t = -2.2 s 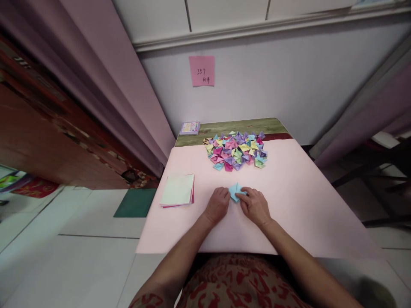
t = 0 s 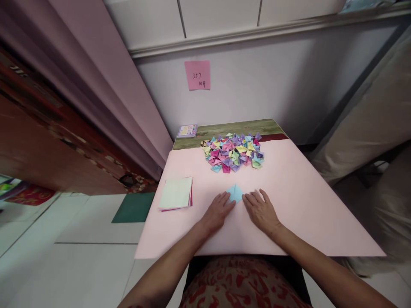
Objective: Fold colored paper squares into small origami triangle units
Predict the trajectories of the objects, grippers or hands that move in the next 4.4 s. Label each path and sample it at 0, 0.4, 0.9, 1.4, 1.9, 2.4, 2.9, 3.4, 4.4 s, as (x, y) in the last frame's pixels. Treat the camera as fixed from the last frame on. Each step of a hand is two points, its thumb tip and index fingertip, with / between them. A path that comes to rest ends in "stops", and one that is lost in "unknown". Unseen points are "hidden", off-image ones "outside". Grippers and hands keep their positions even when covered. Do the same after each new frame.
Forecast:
light blue folded paper: (236, 193) (234, 194) (233, 193) (233, 192) (232, 202) stops
left hand: (225, 210)/(236, 203) (225, 211)/(236, 205) (226, 213)/(236, 206) (228, 195)/(227, 189) (228, 202)/(228, 206) (228, 205)/(226, 207) (227, 202)/(225, 205) (227, 202)/(226, 202) (230, 220)/(235, 206)
right hand: (251, 205)/(241, 199) (235, 195)/(241, 190) (236, 198)/(239, 197) (234, 194)/(234, 194) (237, 205)/(233, 203) (240, 206)/(241, 208) (239, 200)/(243, 207) (237, 203)/(235, 203) (241, 205)/(232, 199)

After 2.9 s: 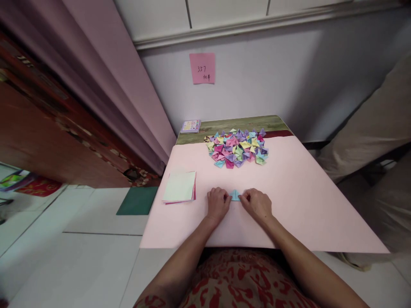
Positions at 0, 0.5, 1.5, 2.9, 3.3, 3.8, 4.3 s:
light blue folded paper: (235, 196) (234, 195) (234, 195) (235, 195) (237, 194) (256, 215) (263, 220)
left hand: (230, 197)/(228, 199) (230, 197)/(229, 196) (233, 213)/(237, 200) (232, 214)/(238, 202) (234, 210)/(234, 200) (263, 223)/(255, 226) (263, 221)/(255, 222)
right hand: (242, 195)/(246, 201) (240, 198)/(237, 198) (244, 200)/(235, 193) (235, 197)/(240, 195) (238, 194)/(240, 189) (261, 213)/(258, 202) (263, 217)/(265, 218)

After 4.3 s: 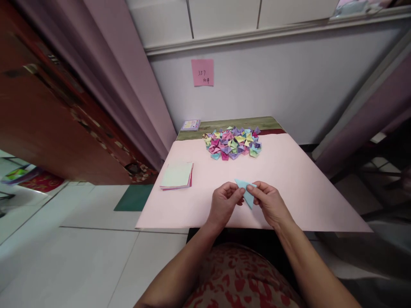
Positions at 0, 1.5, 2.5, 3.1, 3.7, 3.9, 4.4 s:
light blue folded paper: (247, 192) (237, 190) (228, 187) (234, 183) (234, 188) (230, 189) (230, 189)
left hand: (246, 190)/(241, 195) (237, 188)/(234, 190) (230, 188)/(228, 189) (234, 190)/(233, 181) (231, 188)/(234, 181) (227, 190)/(231, 185) (226, 194)/(230, 189)

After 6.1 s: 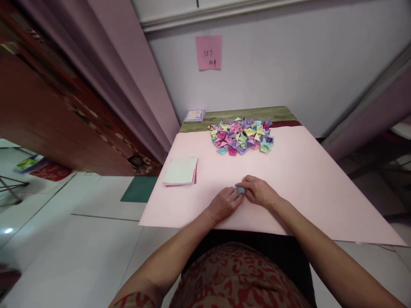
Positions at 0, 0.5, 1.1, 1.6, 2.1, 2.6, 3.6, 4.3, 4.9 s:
left hand: (239, 199)/(242, 196) (239, 198)/(242, 196) (238, 197)/(237, 199) (236, 195)/(237, 196) (234, 192)/(237, 193) (235, 191)/(236, 194) (234, 188)/(235, 186) (230, 191)/(233, 187) (230, 193)/(235, 188)
right hand: (246, 189)/(235, 186) (242, 185)/(238, 183) (240, 186)/(235, 187) (242, 188)/(235, 191) (242, 193)/(235, 189) (242, 192)/(237, 187) (243, 187)/(243, 182) (238, 190)/(243, 186) (239, 193)/(241, 188)

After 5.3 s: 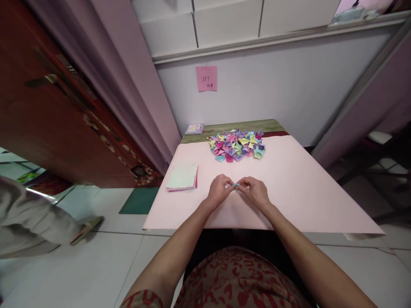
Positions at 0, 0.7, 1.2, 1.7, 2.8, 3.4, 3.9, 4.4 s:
light blue folded paper: (234, 186) (235, 188) (236, 188) (235, 189) (235, 188) (235, 187) (232, 192) (242, 191)
left hand: (234, 187)/(234, 188) (231, 191)/(232, 192) (232, 192)/(233, 192) (232, 189)/(232, 192) (232, 199)/(234, 191) (230, 200)/(235, 191) (229, 198)/(230, 189) (239, 187)/(238, 190)
right hand: (238, 186)/(238, 187) (240, 190)/(240, 190) (240, 192)/(239, 185) (239, 189)/(239, 188) (239, 195)/(233, 189) (238, 188)/(237, 186) (238, 192)/(239, 191) (241, 190)/(241, 187)

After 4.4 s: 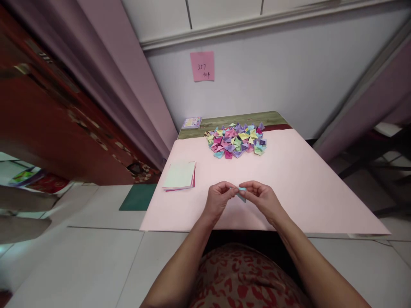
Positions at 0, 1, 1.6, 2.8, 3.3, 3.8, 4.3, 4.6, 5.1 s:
light blue folded paper: (241, 193) (247, 185) (243, 184) (245, 191) (245, 188) (246, 186) (247, 186) (247, 189) (243, 187)
left hand: (239, 189)/(237, 191) (251, 195)/(241, 193) (248, 190)/(245, 191) (250, 193)/(241, 187) (250, 192)/(244, 189) (247, 189)/(246, 191) (250, 194)/(243, 184) (250, 197)/(245, 186) (247, 189)/(245, 186)
right hand: (240, 192)/(241, 188) (252, 185)/(250, 185) (249, 188)/(248, 187) (246, 192)/(248, 189) (248, 192)/(248, 190) (249, 189)/(250, 190) (251, 192)/(247, 181) (253, 194)/(246, 181) (250, 189)/(245, 185)

